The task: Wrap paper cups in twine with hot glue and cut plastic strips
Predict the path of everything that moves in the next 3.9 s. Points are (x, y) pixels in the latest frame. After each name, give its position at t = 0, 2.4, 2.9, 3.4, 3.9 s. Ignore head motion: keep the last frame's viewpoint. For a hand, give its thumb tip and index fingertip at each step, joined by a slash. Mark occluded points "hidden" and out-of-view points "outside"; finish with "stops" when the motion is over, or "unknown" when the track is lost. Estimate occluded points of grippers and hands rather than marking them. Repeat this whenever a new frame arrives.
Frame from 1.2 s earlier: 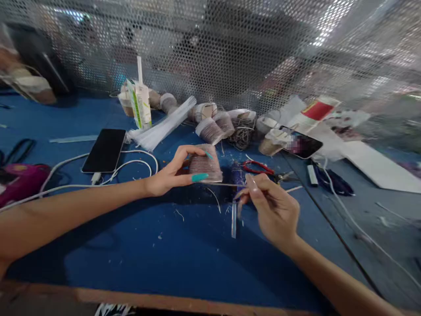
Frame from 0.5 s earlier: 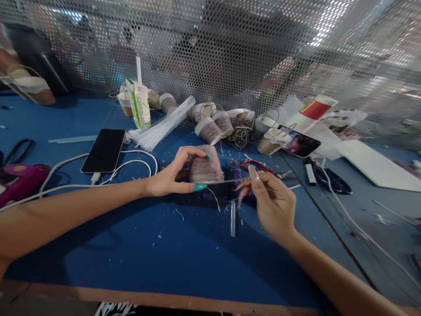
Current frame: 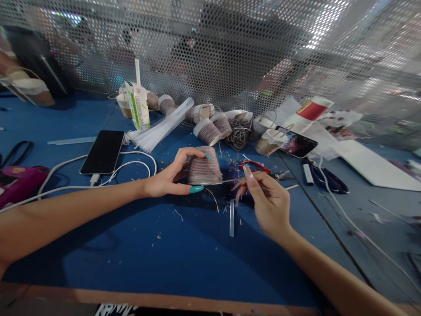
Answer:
left hand: (245, 192)/(252, 159) (236, 159)/(247, 146) (233, 161)/(245, 150) (247, 192)/(250, 154) (247, 192)/(250, 157)
right hand: (296, 175)/(290, 186) (275, 217)/(270, 211) (288, 198)/(308, 190) (271, 195)/(271, 186) (282, 183)/(284, 199)

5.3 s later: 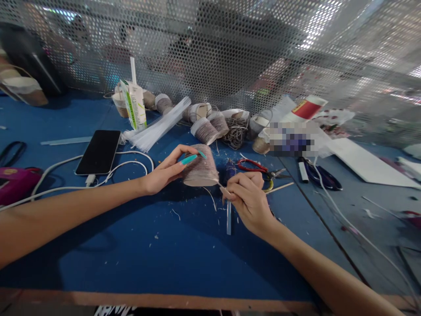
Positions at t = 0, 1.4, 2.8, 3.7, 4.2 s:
twine-wrapped paper cup: (200, 167) (200, 170) (201, 174) (200, 174) (196, 155)
left hand: (236, 161)/(244, 156) (239, 162)/(247, 159) (240, 162)/(249, 159) (240, 162)/(247, 159) (232, 154)/(237, 144)
right hand: (274, 191)/(274, 201) (267, 201)/(283, 204) (276, 188)/(279, 197) (275, 187)/(277, 198) (283, 181)/(289, 165)

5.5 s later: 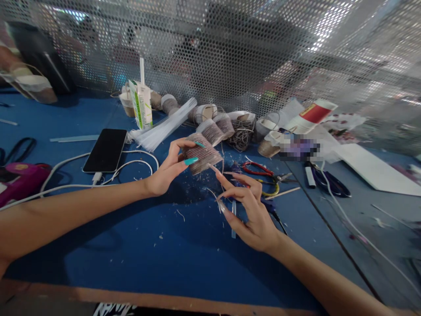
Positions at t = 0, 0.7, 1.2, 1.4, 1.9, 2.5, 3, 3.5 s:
twine-wrapped paper cup: (203, 154) (204, 157) (212, 179) (216, 181) (214, 187) (212, 190) (204, 165) (186, 143)
left hand: (240, 160)/(243, 147) (239, 166)/(241, 151) (251, 172)/(246, 164) (252, 180)/(245, 169) (261, 197)/(262, 177) (254, 208)/(265, 174) (251, 182)/(246, 147) (237, 151)/(223, 134)
right hand: (276, 205)/(272, 198) (286, 190)/(292, 174) (272, 194)/(278, 165) (280, 188)/(276, 164) (276, 193)/(268, 170) (282, 190)/(269, 173) (305, 191)/(314, 168) (295, 201)/(298, 192)

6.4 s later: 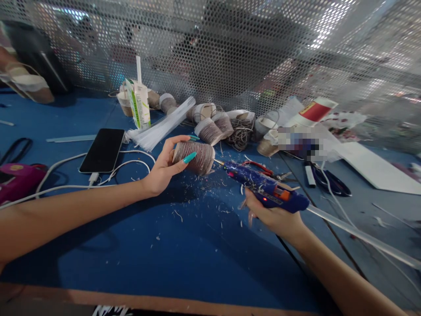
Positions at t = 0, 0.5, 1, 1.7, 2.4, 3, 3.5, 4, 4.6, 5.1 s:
twine-wrapped paper cup: (195, 157) (193, 156) (193, 156) (197, 162) (196, 160) (202, 168) (205, 170) (208, 181) (207, 189) (207, 190)
blue hot glue gun: (266, 186) (262, 190) (258, 190) (267, 183) (246, 184) (242, 179) stops
left hand: (240, 161)/(239, 141) (238, 157)/(235, 138) (238, 157)/(236, 139) (239, 162)/(241, 143) (236, 158)/(238, 142) (242, 167)/(247, 150) (244, 168)/(248, 152) (251, 176)/(256, 163) (255, 183)/(262, 174) (255, 185)/(263, 175)
right hand: (291, 190)/(301, 200) (290, 194)/(304, 204) (288, 196)/(302, 204) (293, 187)/(307, 200) (282, 198)/(297, 169) (268, 203)/(275, 177) (283, 188)/(279, 188) (298, 182)/(295, 184) (303, 175)/(301, 199) (289, 173)/(298, 191)

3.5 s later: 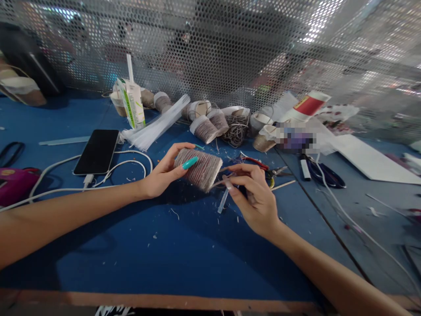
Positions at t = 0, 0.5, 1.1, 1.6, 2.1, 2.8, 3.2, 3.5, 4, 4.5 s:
twine-wrapped paper cup: (200, 169) (204, 180) (203, 188) (204, 189) (205, 188) (206, 189) (206, 189) (207, 188) (191, 155) (181, 146)
left hand: (240, 165)/(243, 149) (246, 174)/(252, 161) (251, 180)/(258, 171) (251, 183)/(259, 172) (249, 183)/(257, 170) (245, 186)/(259, 168) (243, 188)/(258, 168) (243, 188)/(255, 167) (226, 148)/(243, 150) (225, 145)/(243, 152)
right hand: (279, 184)/(275, 185) (294, 178)/(290, 180) (298, 171)/(296, 194) (285, 169)/(294, 187) (284, 173)/(294, 188) (277, 174)/(291, 192) (275, 179)/(285, 192) (273, 184)/(278, 192) (289, 181)/(287, 178) (306, 163)/(306, 183)

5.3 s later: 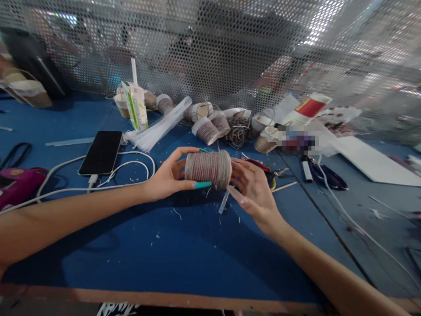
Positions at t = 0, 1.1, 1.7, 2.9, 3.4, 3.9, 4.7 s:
twine-wrapped paper cup: (209, 169) (209, 182) (196, 155) (200, 161) (199, 161) stops
blue hot glue gun: (241, 181) (241, 181) (241, 181) (269, 173) (263, 180) (258, 187) (258, 189)
left hand: (250, 185)/(247, 154) (251, 200)/(257, 168) (246, 172)/(238, 143) (247, 175)/(245, 146) (247, 173)/(243, 144) (248, 173)/(244, 146) (245, 171)/(242, 146)
right hand: (285, 192)/(288, 163) (287, 212)/(283, 173) (284, 194)/(285, 169) (304, 180)/(304, 182) unknown

